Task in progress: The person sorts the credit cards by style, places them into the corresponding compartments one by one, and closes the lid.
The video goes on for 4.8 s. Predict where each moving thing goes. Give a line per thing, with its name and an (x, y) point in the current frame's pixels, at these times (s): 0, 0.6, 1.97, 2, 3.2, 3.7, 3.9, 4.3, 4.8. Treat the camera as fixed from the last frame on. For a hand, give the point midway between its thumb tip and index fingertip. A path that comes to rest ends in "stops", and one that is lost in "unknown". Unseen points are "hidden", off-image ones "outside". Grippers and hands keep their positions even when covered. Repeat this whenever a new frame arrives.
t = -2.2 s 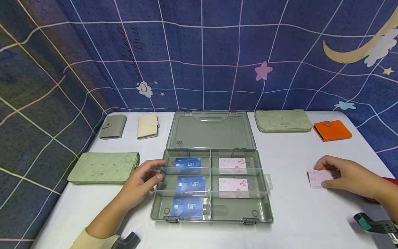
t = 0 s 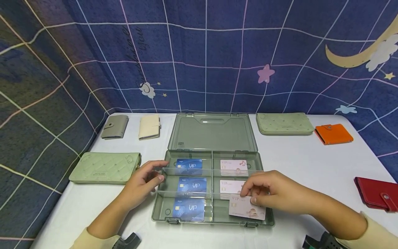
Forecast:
translucent green compartment box with hinged lid: (213, 175) (213, 175) (213, 175) (213, 175) (213, 174) (213, 168) (213, 165) (213, 169) (213, 170)
left hand: (162, 170) (162, 170) (161, 163) (161, 162) (168, 140) (165, 134) (165, 132) (167, 135) (166, 145)
right hand: (243, 197) (241, 207) (260, 153) (261, 151) (251, 141) (253, 136) (253, 136) (254, 138) (255, 146)

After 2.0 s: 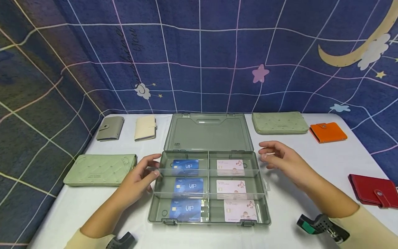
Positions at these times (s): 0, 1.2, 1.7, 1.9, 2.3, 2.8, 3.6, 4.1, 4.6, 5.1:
translucent green compartment box with hinged lid: (210, 175) (209, 174) (210, 168) (209, 165) (210, 169) stops
left hand: (158, 163) (164, 141) (161, 134) (161, 133) (163, 136) (162, 146) (164, 175) (164, 178) (164, 180) (164, 183)
right hand: (256, 150) (247, 141) (248, 135) (249, 136) (249, 137) (250, 145) (252, 170) (252, 173) stops

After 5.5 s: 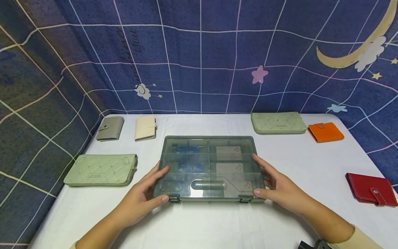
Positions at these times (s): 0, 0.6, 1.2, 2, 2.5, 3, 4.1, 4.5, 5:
left hand: (166, 182) (169, 194) (169, 197) (168, 196) (168, 194) (169, 192) (168, 191) (169, 189) (165, 186)
right hand: (249, 172) (228, 175) (171, 196) (171, 193) (170, 191) unknown

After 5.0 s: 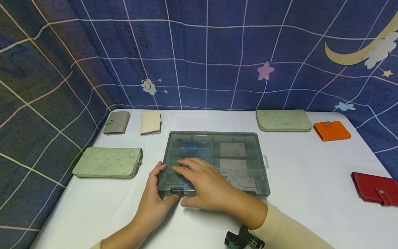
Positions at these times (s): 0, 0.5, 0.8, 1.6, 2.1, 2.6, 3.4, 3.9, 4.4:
left hand: (169, 180) (169, 179) (170, 182) (171, 183) (170, 185) (171, 182) (171, 180) (171, 180) (179, 179)

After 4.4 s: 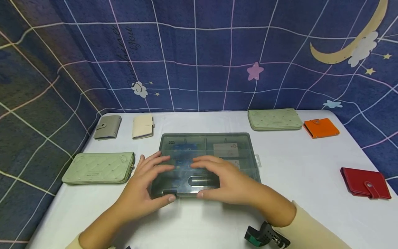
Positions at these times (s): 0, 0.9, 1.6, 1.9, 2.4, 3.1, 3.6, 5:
left hand: (172, 181) (230, 192) stops
right hand: (190, 179) (234, 183) (258, 196) (247, 204) (244, 207) (245, 204) (248, 205) (242, 182)

